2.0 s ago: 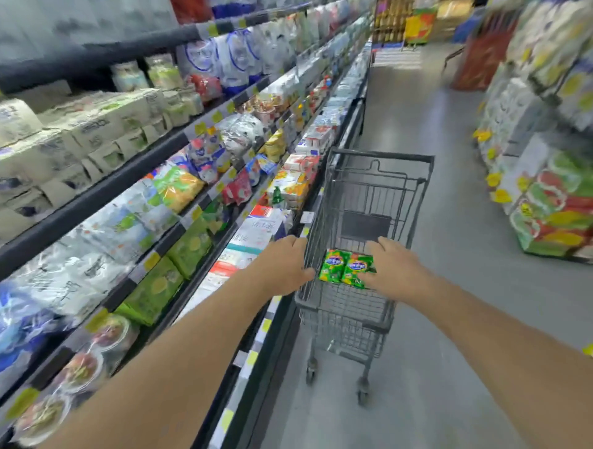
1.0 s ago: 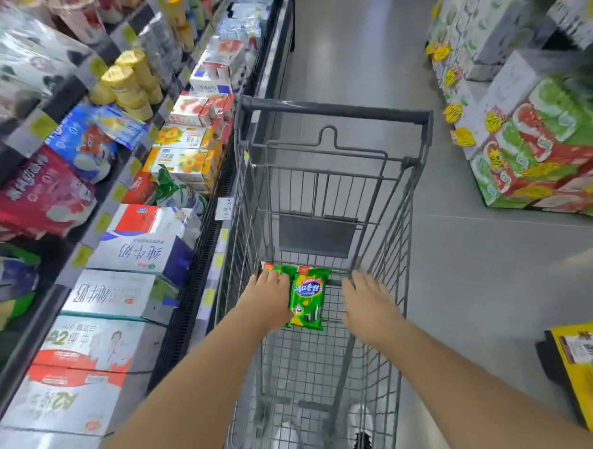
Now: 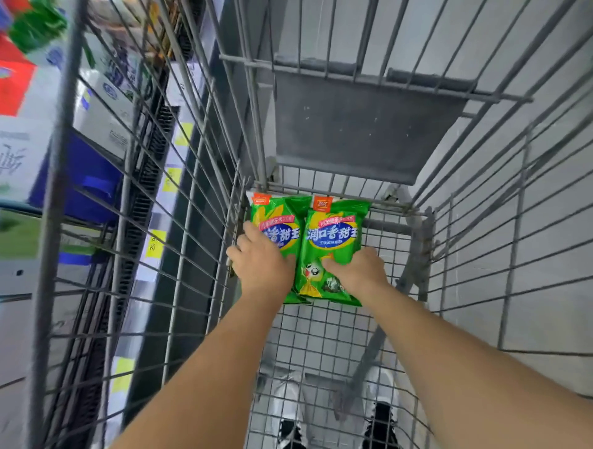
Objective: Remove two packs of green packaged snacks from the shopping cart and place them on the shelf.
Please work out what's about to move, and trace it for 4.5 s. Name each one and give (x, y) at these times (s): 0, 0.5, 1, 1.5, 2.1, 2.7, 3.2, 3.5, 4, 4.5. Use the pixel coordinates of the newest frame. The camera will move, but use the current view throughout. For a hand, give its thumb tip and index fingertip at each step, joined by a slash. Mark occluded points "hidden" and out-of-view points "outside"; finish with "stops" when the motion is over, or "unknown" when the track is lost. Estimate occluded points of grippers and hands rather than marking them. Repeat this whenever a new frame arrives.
green sausage snack pack: (280, 241) (286, 260) (301, 280) outside hidden hidden hidden hidden hidden hidden
green sausage snack pack: (332, 248) (339, 256) (364, 291) hidden hidden hidden hidden hidden hidden hidden
left hand: (292, 255)/(249, 227) (300, 269)/(269, 261) (320, 301)/(284, 283) unknown
right hand: (320, 260)/(355, 260) (324, 257)/(342, 260) (341, 306)/(363, 289) unknown

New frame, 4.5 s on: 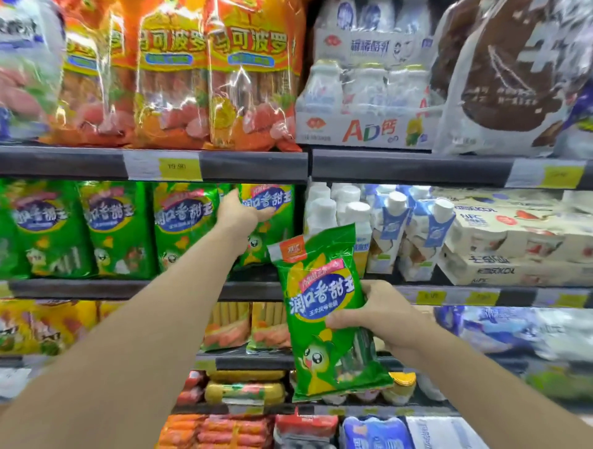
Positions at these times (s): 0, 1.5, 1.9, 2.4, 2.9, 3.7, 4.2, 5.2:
green sausage snack pack: (326, 313) (256, 228) stops
left hand: (279, 208)/(239, 190) (243, 258)/(220, 246) (248, 259)/(223, 247) (287, 272)/(273, 257) (333, 267)/(308, 242) (334, 266)/(310, 245) (348, 277)/(329, 260) (405, 239)/(377, 222)
right hand: (326, 326)/(327, 304) (245, 228)/(265, 217) (265, 241)/(282, 245) (352, 271)/(366, 280) (346, 272)/(374, 287) (341, 269)/(369, 277) (406, 279)/(426, 283) (406, 271)/(427, 281)

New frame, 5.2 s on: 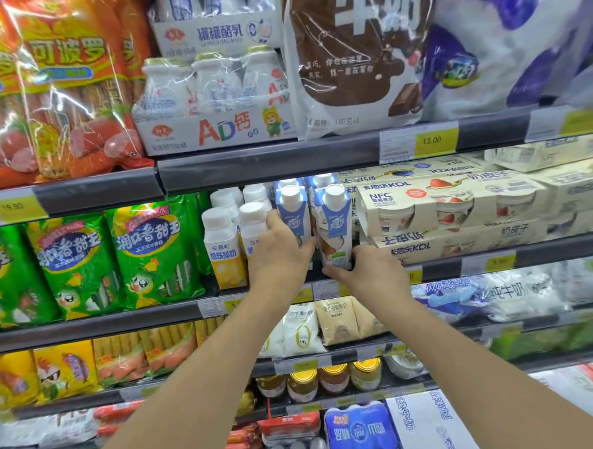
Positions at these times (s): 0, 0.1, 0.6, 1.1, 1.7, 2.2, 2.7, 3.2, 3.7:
left hand: (311, 232)/(282, 219) (314, 241)/(287, 229) (314, 248)/(286, 248) (315, 251)/(286, 253) (315, 251)/(285, 252) (283, 268)/(257, 263) (268, 272)/(251, 271) (231, 267)/(212, 268) (227, 284)/(212, 288)
right hand: (322, 265)/(349, 270) (322, 263)/(351, 269) (323, 262)/(350, 267) (325, 259)/(353, 270) (326, 258)/(353, 271) (324, 269)/(343, 263) (279, 272)/(288, 275) (298, 275)/(310, 274) (298, 279)/(313, 271)

